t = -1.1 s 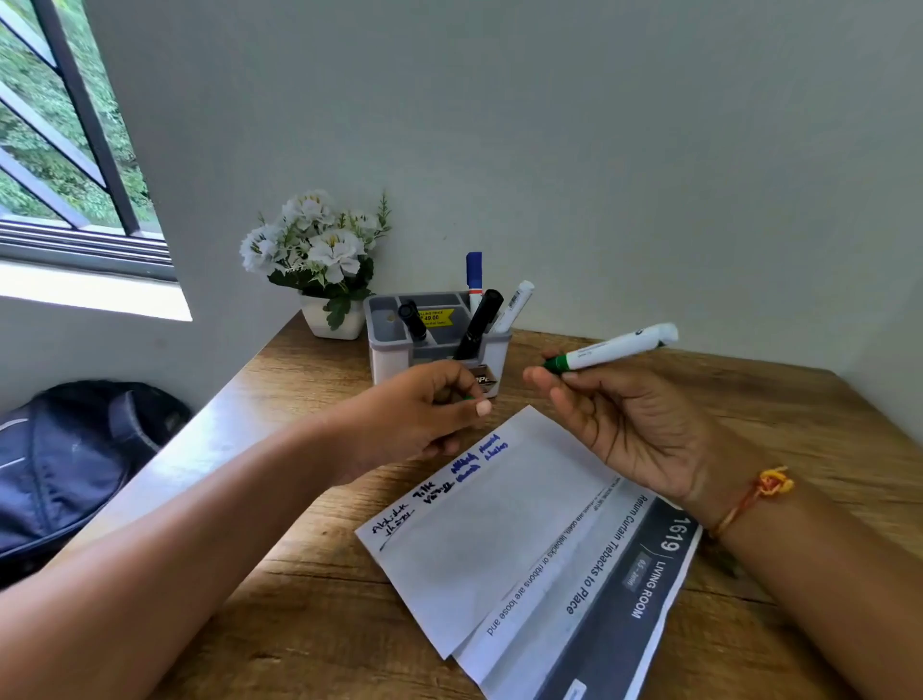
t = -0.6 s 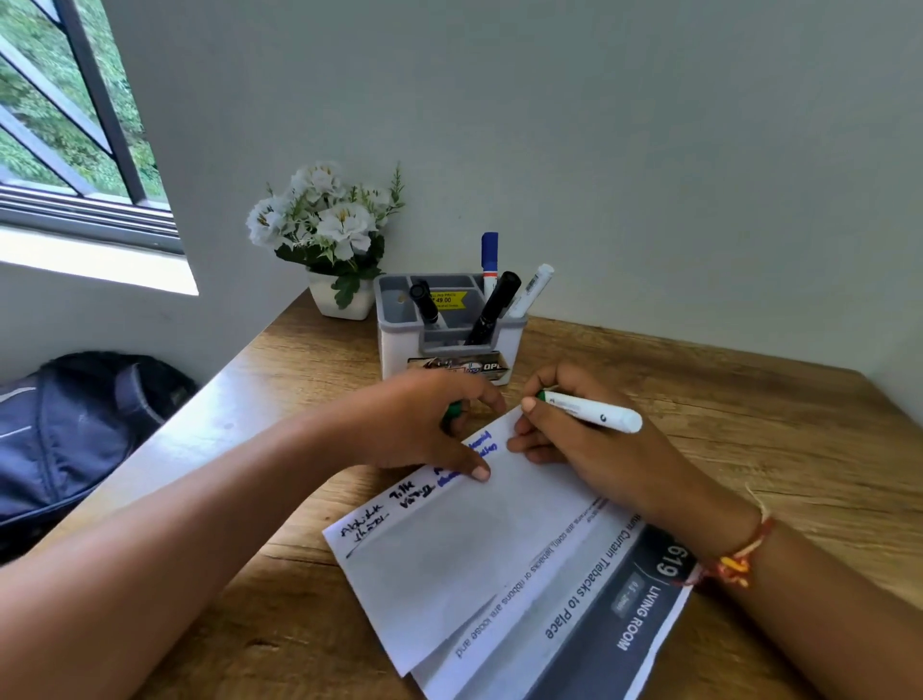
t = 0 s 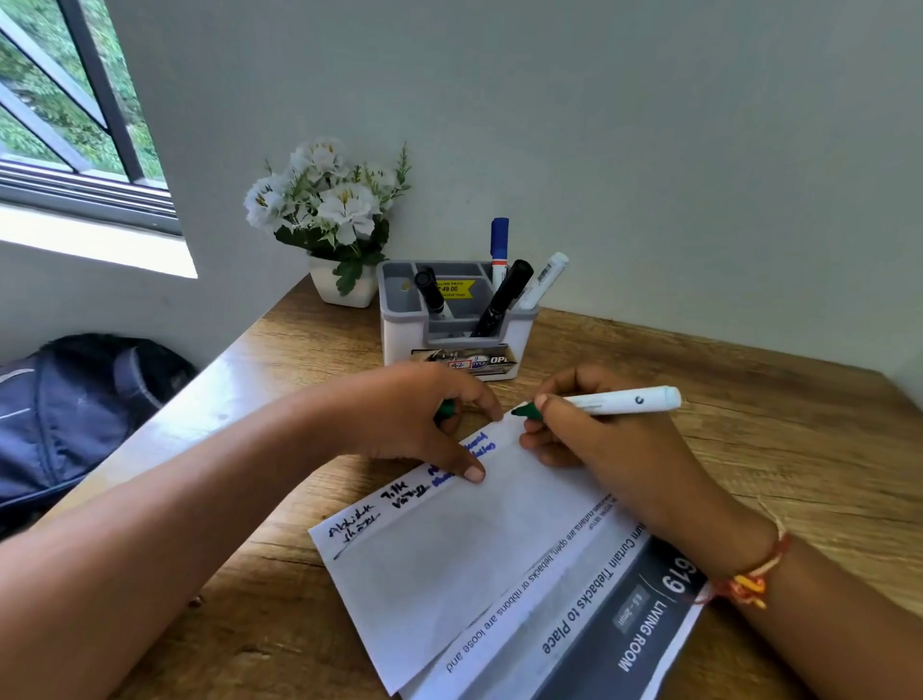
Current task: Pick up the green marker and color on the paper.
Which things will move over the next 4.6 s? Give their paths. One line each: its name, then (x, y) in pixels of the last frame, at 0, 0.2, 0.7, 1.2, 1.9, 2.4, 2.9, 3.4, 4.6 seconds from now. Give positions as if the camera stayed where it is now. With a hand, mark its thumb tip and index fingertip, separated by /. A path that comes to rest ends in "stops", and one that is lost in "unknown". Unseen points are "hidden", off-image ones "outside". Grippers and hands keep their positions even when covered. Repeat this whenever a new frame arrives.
green marker with white barrel: (603, 404) (577, 421) (579, 410) (577, 413) (584, 412) (590, 407) (593, 404) (600, 400) (598, 419)
right hand: (540, 401)/(536, 406) (520, 434)/(515, 426) (517, 423)/(521, 428) (517, 425)/(520, 427) (526, 426)/(527, 426) (532, 421)/(535, 424) (535, 424)/(541, 428) (536, 415)/(540, 421) (531, 431)/(534, 434)

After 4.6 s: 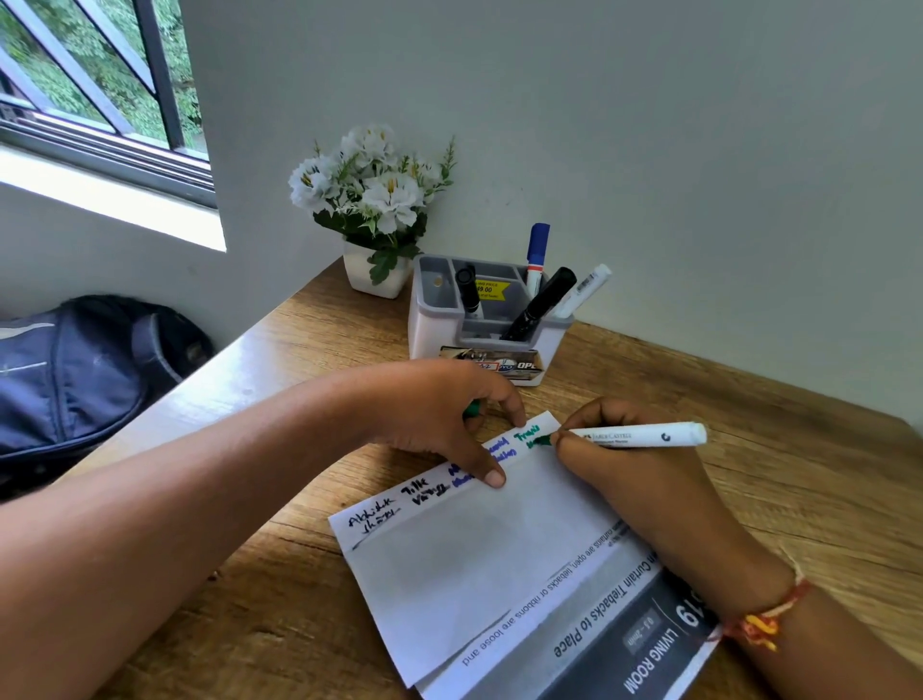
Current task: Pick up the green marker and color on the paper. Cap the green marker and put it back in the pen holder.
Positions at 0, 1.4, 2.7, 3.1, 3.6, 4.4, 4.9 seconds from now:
green marker with white barrel: (626, 436) (684, 412) (656, 408) (652, 409) (637, 426) (588, 240) (573, 287)
green marker cap: (473, 410) (489, 389) (544, 382) (542, 385) (555, 363) (630, 192) (586, 263)
left hand: (506, 483)/(530, 420) (521, 438)/(547, 375) (548, 406)/(559, 379) (540, 398)/(561, 385) (532, 357)/(564, 338) (505, 318)/(490, 249) (513, 325)/(504, 256)
right hand: (555, 440)/(559, 443) (617, 397)/(615, 381) (631, 405)/(613, 389) (626, 408)/(608, 391) (634, 394)/(599, 381) (599, 221)/(624, 165) (588, 228)/(583, 229)

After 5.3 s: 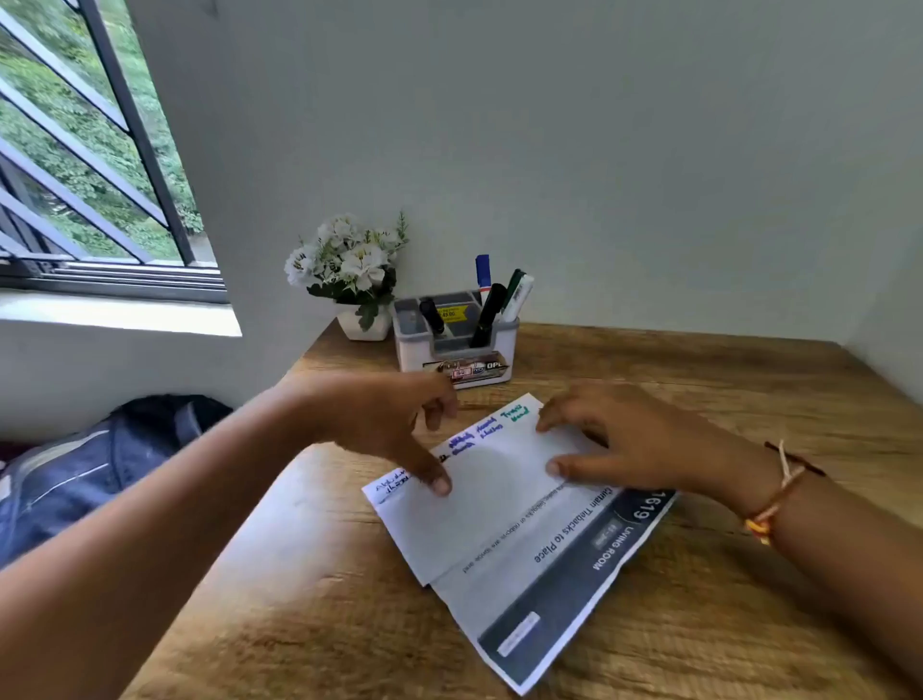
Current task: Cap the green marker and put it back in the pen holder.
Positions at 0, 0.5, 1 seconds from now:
folded printed paper sheet: (512, 527) (512, 497) (506, 480)
left hand: (452, 487)/(458, 417) (446, 455)/(440, 403) (454, 434)/(422, 391)
right hand: (546, 462)/(533, 428) (550, 460)/(567, 433) (550, 446)/(583, 416)

